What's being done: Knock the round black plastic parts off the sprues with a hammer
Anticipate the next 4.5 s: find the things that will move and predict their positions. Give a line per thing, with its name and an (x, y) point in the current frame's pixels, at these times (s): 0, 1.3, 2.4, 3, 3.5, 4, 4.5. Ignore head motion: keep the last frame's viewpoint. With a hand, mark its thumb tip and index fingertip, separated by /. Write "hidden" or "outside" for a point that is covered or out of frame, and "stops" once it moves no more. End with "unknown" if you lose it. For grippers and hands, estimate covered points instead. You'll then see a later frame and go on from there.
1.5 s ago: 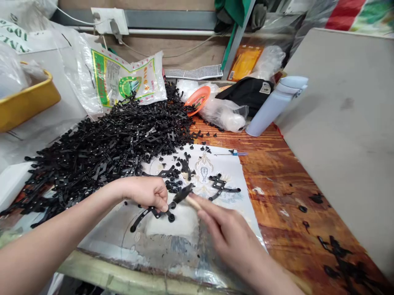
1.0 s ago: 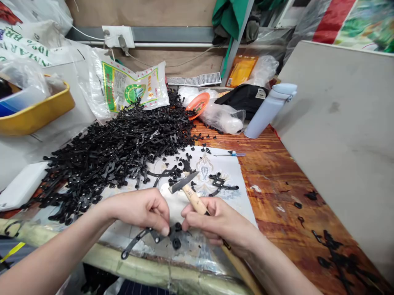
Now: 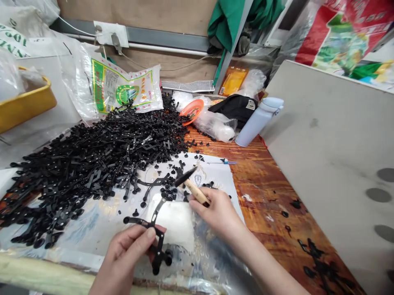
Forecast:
wooden-handled hammer: (198, 193) (180, 195) (203, 212) (202, 215) (194, 225) (203, 218) (196, 223)
black plastic lattice piece: (155, 234) (139, 255) (162, 252) (164, 250) (163, 251) (151, 240) (147, 240)
round black plastic cap: hidden hidden (176, 218) (176, 218) (175, 222) (174, 227) (167, 260)
left hand: (156, 226)/(160, 230) (147, 235)/(147, 236) (168, 232)/(163, 235) (171, 232)/(165, 236) (169, 230)/(163, 242) (166, 226)/(155, 247) (165, 228)/(153, 246)
right hand: (193, 205)/(194, 207) (180, 200)/(180, 205) (204, 219)/(207, 233) (206, 222)/(198, 223) (205, 233)/(192, 217) (205, 229)/(193, 217) (206, 232)/(193, 220)

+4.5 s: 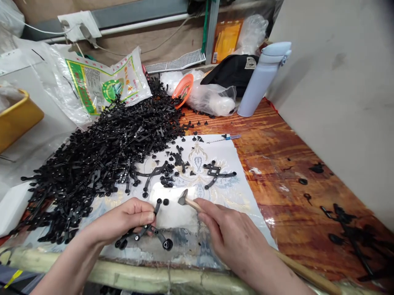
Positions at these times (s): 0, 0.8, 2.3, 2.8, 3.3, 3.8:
wooden-handled hammer: (196, 206) (196, 203) (195, 203) (184, 198) (179, 206) (186, 194)
black plastic lattice piece: (145, 229) (147, 225) (150, 223) (147, 222) (144, 223) (141, 221)
round black plastic cap: (168, 244) (168, 241) (167, 242) (165, 242) (164, 244) (159, 243)
left hand: (161, 216)/(153, 234) (166, 213)/(155, 231) (163, 213)/(148, 226) stops
right hand: (206, 214)/(193, 203) (207, 212)/(196, 203) (207, 210)/(197, 205) (198, 210)/(182, 192) (189, 210)/(176, 198) (193, 207)/(180, 196)

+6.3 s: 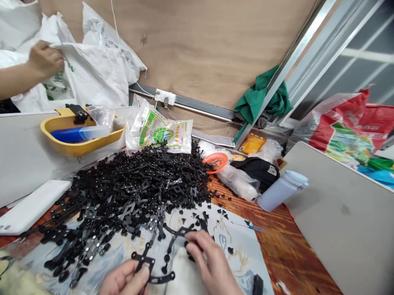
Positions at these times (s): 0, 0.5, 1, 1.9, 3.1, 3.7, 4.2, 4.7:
black plastic lattice piece: hidden hidden hidden (140, 259) (136, 276) (140, 279) stops
black plastic lattice piece: (182, 233) (189, 217) (212, 215) stops
round black plastic cap: hidden hidden hidden (202, 285) outside hidden hidden hidden
right hand: (186, 253)/(181, 249) (190, 232)/(194, 213) (183, 230)/(188, 231) (197, 251)/(195, 254) (217, 289)/outside (212, 292)/outside outside/(191, 293) (203, 271)/(200, 280)

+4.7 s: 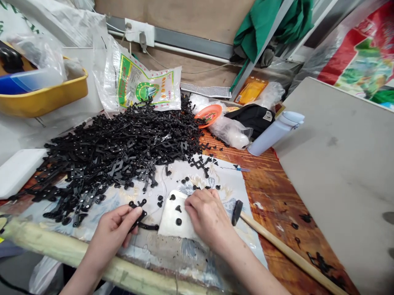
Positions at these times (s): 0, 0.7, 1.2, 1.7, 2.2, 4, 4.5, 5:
wooden-handled hammer: (272, 239) (272, 239) (255, 222) (245, 236) (257, 242) (249, 230) (232, 231) (236, 218)
black plastic lattice piece: (139, 216) (138, 220) (170, 244) (172, 240) (200, 243) (198, 245) (197, 246) (166, 234)
round black plastic cap: hidden (199, 224) (199, 224) (199, 224) (199, 224) (199, 224) (191, 225) (181, 227)
left hand: (143, 208)/(135, 227) (144, 214)/(136, 231) (176, 226)/(169, 247) (180, 226)/(173, 244) (208, 227)/(197, 246) (203, 228)/(192, 247) (203, 226)/(192, 247) (179, 225)/(163, 239)
right hand: (189, 203)/(186, 209) (209, 194)/(206, 196) (253, 221)/(250, 220) (247, 239)/(246, 255) (249, 246)/(243, 257) (246, 245)/(227, 219) (234, 237)/(217, 220) (237, 225)/(226, 217)

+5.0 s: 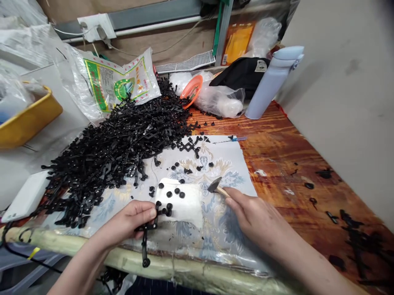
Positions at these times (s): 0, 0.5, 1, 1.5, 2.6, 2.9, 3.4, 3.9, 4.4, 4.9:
wooden-handled hammer: (224, 193) (223, 193) (223, 193) (224, 193) (184, 203) (180, 205) (181, 207) (200, 200) (199, 195) (207, 201)
black plastic lattice piece: (150, 223) (155, 221) (156, 219) (156, 218) (153, 221) (152, 222) (152, 220) (151, 196) (172, 229) (161, 223)
left hand: (161, 212)/(150, 228) (165, 213)/(152, 226) (169, 211)/(154, 222) (167, 210)/(152, 221) (166, 212)/(150, 220) (165, 213)/(151, 220) (166, 213)/(152, 220) (147, 185)/(156, 193) (173, 232)/(167, 214) (172, 205)/(167, 218)
right hand: (230, 199)/(221, 194) (231, 199)/(221, 196) (231, 200)/(222, 197) (231, 199)/(222, 196) (194, 211)/(186, 212) (193, 213)/(182, 207) (190, 213)/(179, 203) (176, 217)/(182, 204) (173, 215)/(187, 211) (211, 205)/(208, 213)

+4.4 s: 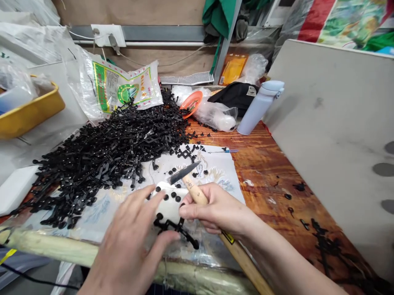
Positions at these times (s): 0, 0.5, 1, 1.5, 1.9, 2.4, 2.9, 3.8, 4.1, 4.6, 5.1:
wooden-handled hammer: (199, 197) (203, 205) (200, 206) (199, 206) (198, 206) (202, 202) (192, 199) (198, 210) stops
black plastic lattice piece: (174, 226) (159, 223) (168, 222) (173, 224) (172, 223) (172, 224) (170, 225) (149, 216) (151, 211) (155, 210) (158, 208)
left hand: (172, 230)/(167, 214) (171, 206)/(165, 219) (175, 203)/(171, 213) (179, 206)/(175, 215) (180, 205)/(175, 213) (180, 205)/(174, 216) (179, 204)/(172, 219) (163, 201)/(153, 221) (164, 199)/(152, 216) (169, 199)/(155, 215) (169, 200)/(154, 212)
right hand: (176, 212)/(187, 211) (207, 209)/(203, 216) (204, 213)/(198, 218) (206, 214)/(201, 219) (205, 214)/(201, 220) (207, 209)/(200, 214) (200, 201)/(190, 196) (203, 212)/(194, 207) (202, 216)/(193, 213) (202, 216)/(194, 216) (203, 216)/(194, 217)

